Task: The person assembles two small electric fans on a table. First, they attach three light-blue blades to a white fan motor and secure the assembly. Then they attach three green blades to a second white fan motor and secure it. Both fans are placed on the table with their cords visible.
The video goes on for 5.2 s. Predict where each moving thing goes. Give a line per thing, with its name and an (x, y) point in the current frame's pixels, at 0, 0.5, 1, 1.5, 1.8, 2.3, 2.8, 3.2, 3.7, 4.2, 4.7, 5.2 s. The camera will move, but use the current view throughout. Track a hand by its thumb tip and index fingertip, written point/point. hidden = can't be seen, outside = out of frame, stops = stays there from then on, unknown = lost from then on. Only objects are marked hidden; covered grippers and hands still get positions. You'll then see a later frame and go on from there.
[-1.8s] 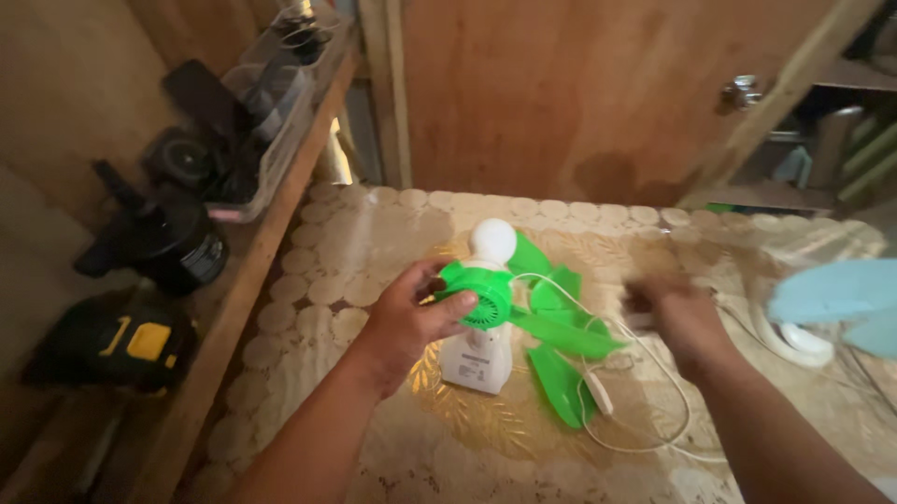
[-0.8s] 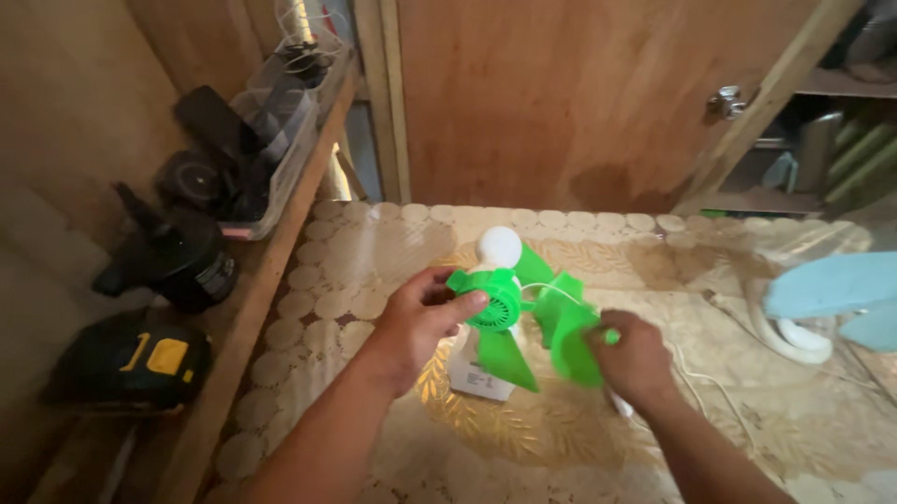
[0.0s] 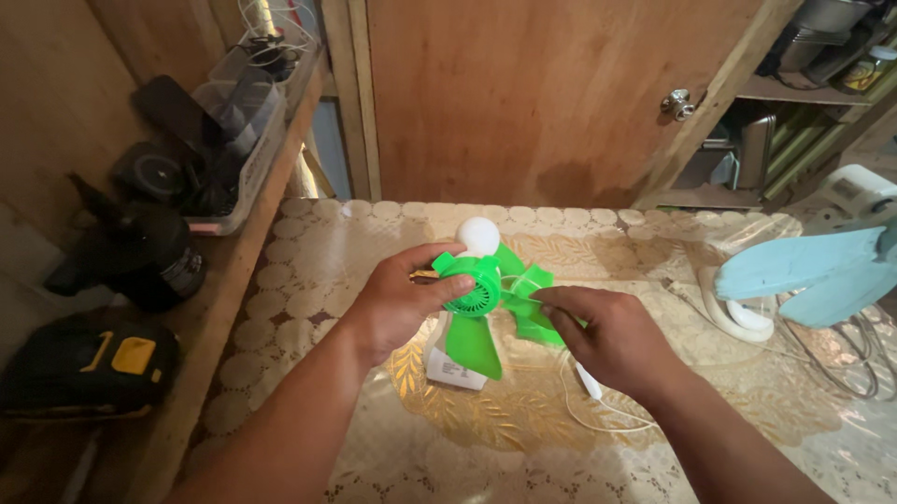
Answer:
white fan motor with green hub: (471, 286) (469, 287) (476, 291) (476, 290) (468, 295) (478, 300) (482, 293) (481, 290) (477, 291) (481, 287) (486, 288) (489, 294)
green fan blade: (472, 344) (470, 348) (498, 343) (483, 328) (469, 325) (483, 324) (489, 329) (479, 332) (473, 336) (469, 339) (454, 341) (450, 343)
green fan blade: (527, 307) (524, 312) (541, 306) (552, 314) (551, 317) (560, 326) (571, 328) (565, 329) (560, 332) (557, 336) (534, 347) (531, 352)
green fan blade: (538, 330) (538, 330) (538, 330) (538, 330) (538, 330) (572, 292) (579, 330) (567, 324) (586, 309) (625, 307) (555, 297) (544, 297)
white power cord with switch and plug: (589, 381) (589, 381) (589, 381) (589, 381) (589, 381) (613, 409) (646, 454) stops
left hand: (469, 284)/(469, 252) (469, 289)/(468, 253) (473, 288)/(472, 254) (466, 270)/(451, 254) (449, 303)/(441, 287) (462, 306)/(453, 292) (470, 297)/(463, 287) (467, 296)/(461, 287) (462, 296)/(456, 287) (472, 293)/(462, 271) (479, 295)/(477, 271) (478, 304)/(473, 287)
right hand: (549, 315)/(537, 296) (529, 316)/(523, 302) (527, 315)/(531, 309) (533, 318)/(525, 313) (570, 291)/(577, 283) (576, 317)/(581, 305) (580, 330)/(574, 332) (554, 358)/(570, 319) (565, 323)/(586, 324) (600, 269)/(569, 276) (561, 299)/(557, 285) (558, 302)/(551, 293)

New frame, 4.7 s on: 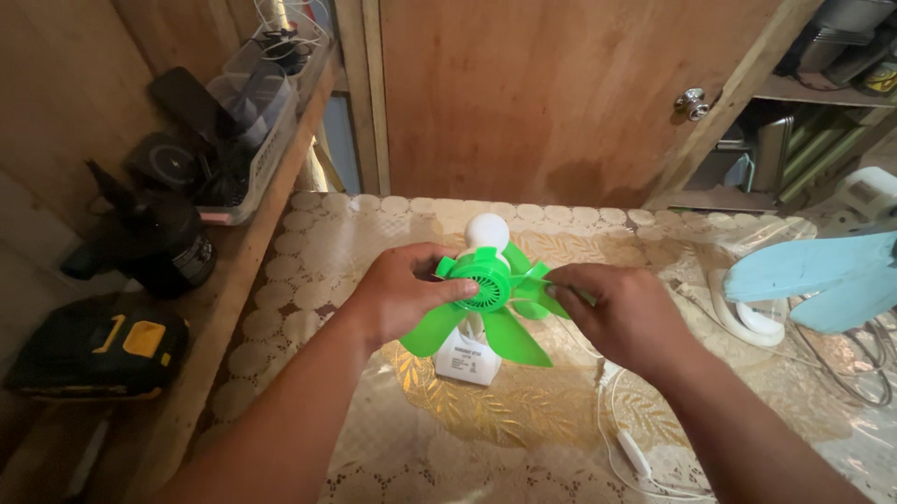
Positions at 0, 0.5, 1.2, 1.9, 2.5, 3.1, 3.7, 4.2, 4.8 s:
white fan motor with green hub: (481, 283) (483, 290) (466, 300) (466, 300) (483, 289) (484, 296) stops
green fan blade: (432, 330) (429, 333) (391, 288) (391, 288) (394, 253) (393, 272) (396, 264) (395, 260) (398, 251)
green fan blade: (514, 340) (511, 345) (460, 334) (460, 334) (440, 343) (440, 357) (440, 352) (435, 346) (434, 344)
green fan blade: (542, 293) (533, 292) (544, 332) (544, 332) (512, 344) (517, 347) (513, 352) stops
green fan blade: (531, 307) (531, 307) (531, 307) (539, 273) (584, 290) (596, 296) (588, 300) (583, 298) (562, 309)
left hand: (471, 290)/(471, 266) (471, 299)/(467, 281) (385, 280)/(365, 243) (408, 357)/(410, 324) (466, 314)/(454, 292) stops
right hand: (553, 295)/(550, 282) (550, 299)/(544, 290) (567, 272)/(555, 293) (540, 307)/(558, 314) (611, 288)/(607, 278) (630, 294)/(615, 280) (622, 298)/(603, 285) (609, 296)/(590, 283) (564, 311)/(554, 297)

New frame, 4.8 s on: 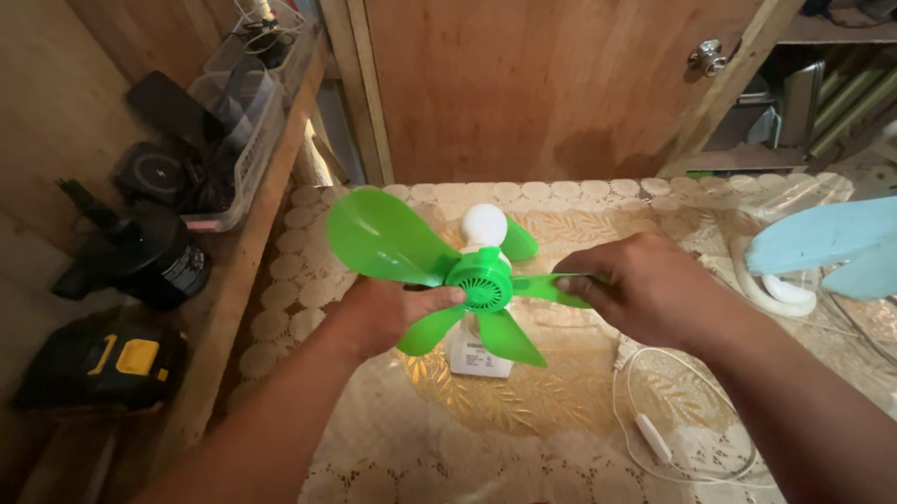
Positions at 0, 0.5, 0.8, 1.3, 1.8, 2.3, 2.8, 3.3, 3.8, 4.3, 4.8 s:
white fan motor with green hub: (482, 284) (468, 289) (464, 289) (470, 294) (473, 279) (475, 270) (470, 275) (466, 277) (459, 279) (473, 281) (477, 283)
green fan blade: (387, 238) (381, 227) (376, 232) (383, 239) (394, 213) (475, 174) (496, 181) (491, 184) (480, 186) (507, 189) (503, 188)
green fan blade: (428, 332) (408, 327) (386, 292) (393, 312) (392, 299) (385, 236) (382, 227) (377, 230) (368, 232) (387, 227) (381, 234)
green fan blade: (509, 339) (474, 344) (408, 326) (422, 323) (435, 321) (448, 318) (441, 314) (437, 316) (416, 294) (418, 307) (420, 313)
green fan blade: (556, 290) (545, 307) (472, 339) (482, 341) (484, 336) (523, 326) (503, 334) (499, 336) (493, 335) (508, 337) (514, 334)
green fan blade: (519, 241) (519, 241) (519, 241) (506, 221) (585, 201) (618, 251) (571, 282) (559, 285) (544, 285) (585, 296) (583, 288)
left hand: (459, 297)/(453, 274) (444, 301)/(431, 266) (418, 306)/(400, 275) (454, 392)/(433, 372) (470, 309)/(479, 293) (469, 274)/(472, 268) (470, 282)/(467, 274) (467, 285)/(456, 278) (464, 292)/(458, 285) (373, 347)/(365, 325) (498, 358)/(467, 323)
right hand: (561, 292)/(551, 278) (562, 289)/(536, 291) (540, 274)/(528, 248) (533, 239)/(523, 227) (602, 235)/(597, 222) (653, 261)/(634, 248) (611, 287)/(589, 274) (575, 290)/(556, 278) (559, 286)/(544, 275) (681, 328)/(653, 331) (580, 397)/(567, 384)

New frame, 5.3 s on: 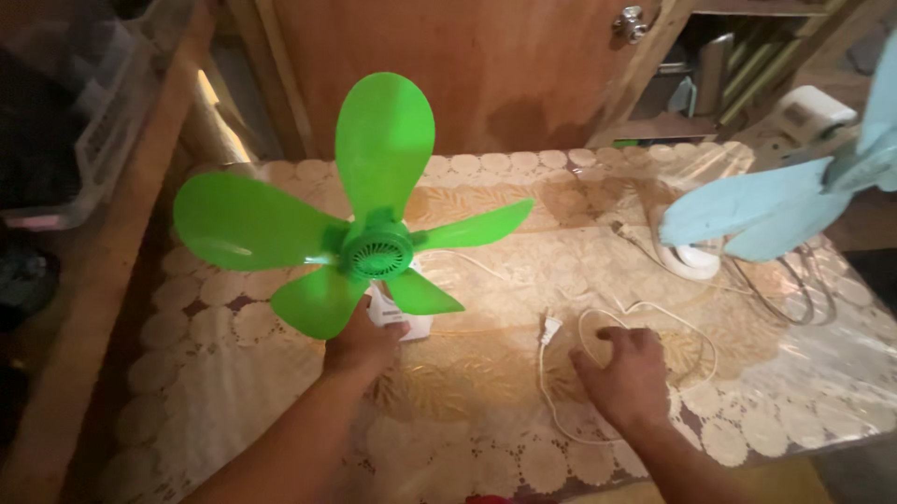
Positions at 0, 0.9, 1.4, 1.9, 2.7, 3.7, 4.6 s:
white power cord with switch and plug: (589, 374) (582, 329) (626, 294) (549, 318) (510, 362) (534, 375) (534, 375)
left hand: (405, 326)/(375, 300) (518, 418)/(502, 328) (582, 290)/(580, 301) (508, 279)/(520, 252) (424, 278)/(433, 264) (333, 324)/(437, 397) outside
right hand: (574, 351)/(604, 330) (585, 249)/(577, 250) (668, 227)/(648, 214) (554, 262)/(544, 266) (479, 298)/(496, 275) (810, 287)/(697, 330) outside

